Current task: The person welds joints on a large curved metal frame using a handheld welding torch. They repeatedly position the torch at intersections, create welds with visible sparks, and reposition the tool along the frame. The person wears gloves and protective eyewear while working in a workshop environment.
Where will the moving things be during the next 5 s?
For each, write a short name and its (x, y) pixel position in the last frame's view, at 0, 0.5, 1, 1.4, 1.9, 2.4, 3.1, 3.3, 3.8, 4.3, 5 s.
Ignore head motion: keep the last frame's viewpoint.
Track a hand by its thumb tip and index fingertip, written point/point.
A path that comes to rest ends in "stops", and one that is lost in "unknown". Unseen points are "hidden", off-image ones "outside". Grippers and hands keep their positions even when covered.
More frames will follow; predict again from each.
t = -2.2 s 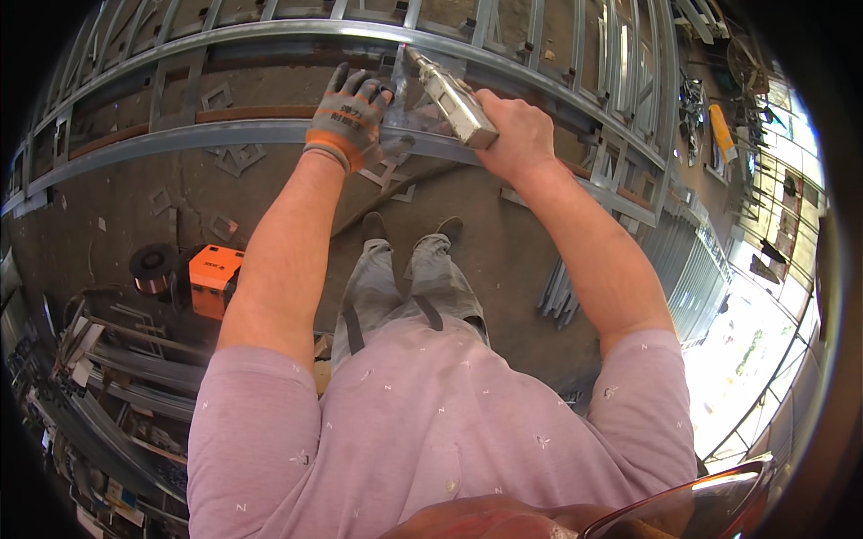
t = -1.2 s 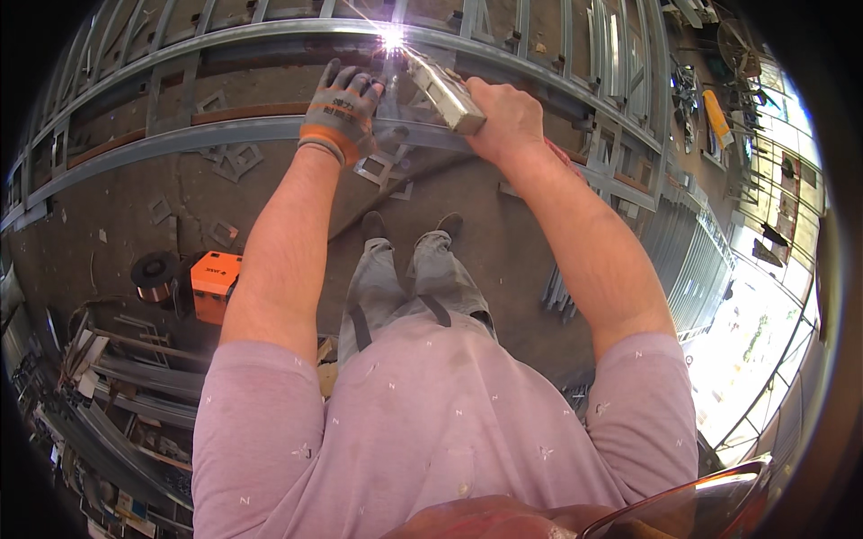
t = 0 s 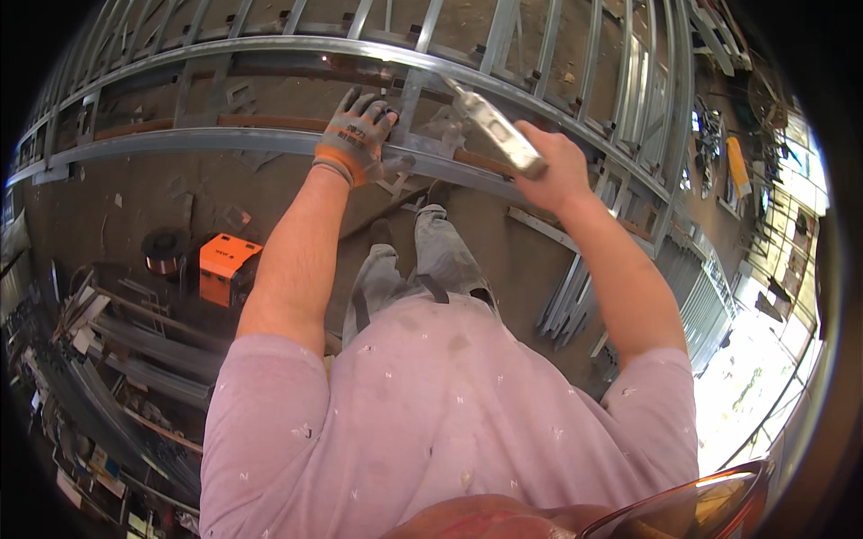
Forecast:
silver handheld welding torch: (502, 135) (487, 139) (468, 140) (469, 136) (472, 138) (476, 140) (516, 155) (515, 156) (516, 156) (518, 157) (528, 161)
left hand: (399, 156)/(390, 112) (311, 116)/(300, 95) (312, 123)/(299, 102) (312, 124)/(300, 101) (309, 124)/(300, 96) (307, 122)/(299, 97) (304, 124)/(292, 101) stops
right hand: (516, 165)/(512, 134) (508, 180)/(480, 151) (494, 176)/(471, 158) (494, 172)/(474, 159) (497, 173)/(480, 163) (501, 176)/(484, 166) (540, 190)/(514, 172) (541, 193)/(515, 173) (542, 193)/(518, 174) (546, 195)/(519, 175) (555, 197)/(533, 177)

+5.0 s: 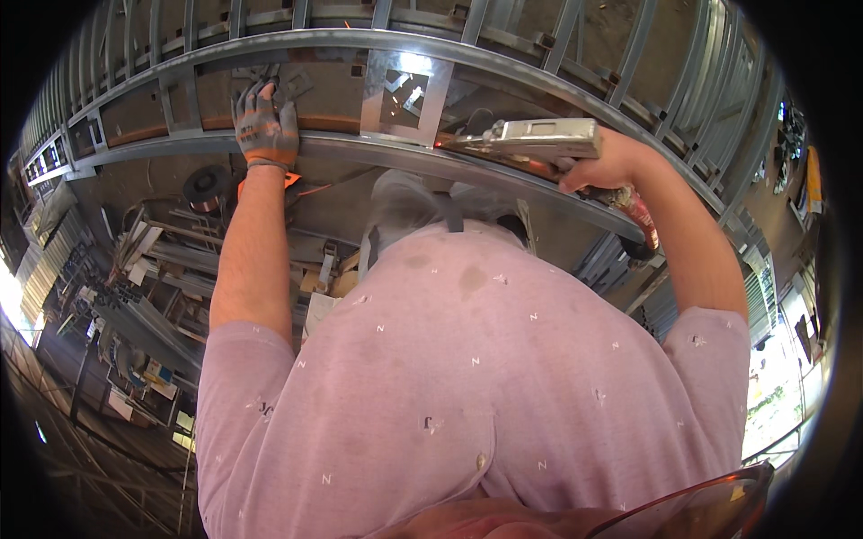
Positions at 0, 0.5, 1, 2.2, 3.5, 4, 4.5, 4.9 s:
silver handheld welding torch: (543, 139) (571, 205) (287, 147) (223, 90) (224, 87) (226, 89) (244, 91) (255, 87)
left hand: (288, 100)/(273, 81) (303, 97)/(285, 75) (246, 104)/(222, 78) (244, 101)/(217, 66) stops
right hand: (566, 189)/(549, 157) (546, 230)/(556, 206) (299, 178)/(291, 150) (236, 109)/(236, 89) (241, 108)/(239, 88) (242, 110)/(241, 90) (263, 119)/(259, 93) (272, 108)/(271, 89)

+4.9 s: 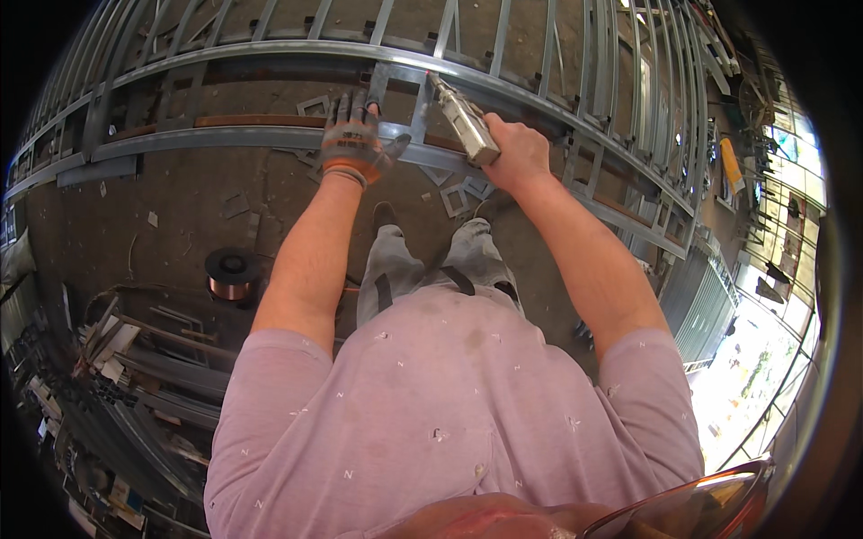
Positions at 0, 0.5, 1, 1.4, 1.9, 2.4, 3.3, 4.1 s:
silver handheld welding torch: (467, 127) (467, 126) (468, 126) (472, 128) (478, 129) (485, 134) (441, 134) (437, 128)
left hand: (399, 140)/(367, 99) (400, 139)/(367, 100) (401, 137)/(366, 98) (404, 135)/(368, 95) (404, 136)/(369, 95) (404, 138)/(371, 97) (305, 119)/(294, 98) (306, 127)/(294, 104)
right hand: (480, 150)/(491, 133) (480, 149)/(491, 134) (484, 148)/(493, 134) (485, 149)/(496, 133) (494, 150)/(501, 134) (502, 155)/(504, 135) (465, 166)/(448, 146) (465, 159)/(450, 150)

